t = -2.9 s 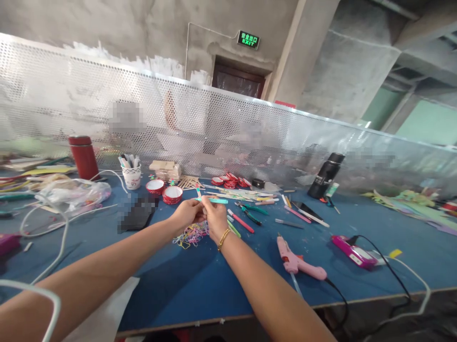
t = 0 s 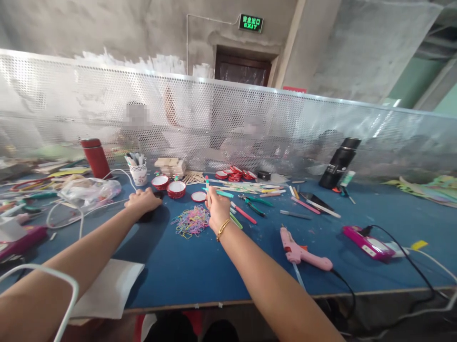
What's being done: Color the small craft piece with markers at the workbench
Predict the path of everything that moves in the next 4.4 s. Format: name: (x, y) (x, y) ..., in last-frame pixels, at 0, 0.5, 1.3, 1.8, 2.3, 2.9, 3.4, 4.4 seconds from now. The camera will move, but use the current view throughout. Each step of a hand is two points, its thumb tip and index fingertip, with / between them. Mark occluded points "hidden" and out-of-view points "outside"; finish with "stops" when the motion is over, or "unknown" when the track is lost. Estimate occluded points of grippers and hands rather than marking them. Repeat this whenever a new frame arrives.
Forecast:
teal marker pen: (222, 193) (222, 193) (220, 196) (220, 196) (217, 196) (208, 198) (214, 193) (214, 195)
wooden craft stick with red and teal tip: (208, 187) (208, 187) (205, 191) (204, 191) (202, 191) (192, 193) (191, 194) (188, 205)
left hand: (161, 199)/(150, 194) (163, 198)/(148, 190) (133, 214)/(141, 215) (130, 181)/(140, 183) (198, 206)/(196, 202) (206, 206)/(201, 209) (202, 203)/(203, 209) (202, 208)/(200, 211)
right hand: (210, 186)/(210, 198) (210, 185)/(209, 196) (206, 188)/(208, 197) (207, 187)/(207, 197) (205, 189)/(206, 202) (195, 193)/(195, 198) (204, 188)/(205, 188) (208, 187)/(209, 189)

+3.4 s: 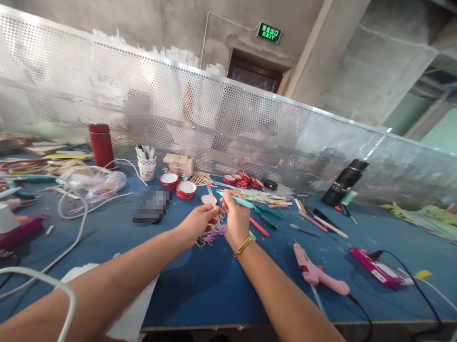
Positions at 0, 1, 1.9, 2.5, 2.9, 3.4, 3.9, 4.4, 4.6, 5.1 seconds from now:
teal marker pen: (238, 199) (238, 201) (246, 200) (239, 200) (234, 209) (236, 211) (233, 213) (229, 215) stops
wooden craft stick with red and teal tip: (211, 197) (209, 208) (215, 198) (214, 218) (210, 213) (212, 211) stops
left hand: (223, 208)/(223, 214) (225, 214)/(221, 216) (228, 205)/(226, 211) (225, 219)/(223, 231) (222, 217)/(219, 227) (222, 212)/(219, 223) (221, 213)/(218, 225) stops
right hand: (228, 192)/(227, 193) (232, 192)/(231, 194) (242, 191)/(238, 195) (230, 195)/(230, 199) (225, 203)/(226, 206) (225, 202)/(227, 208) (223, 204)/(224, 209) (219, 207)/(220, 211) stops

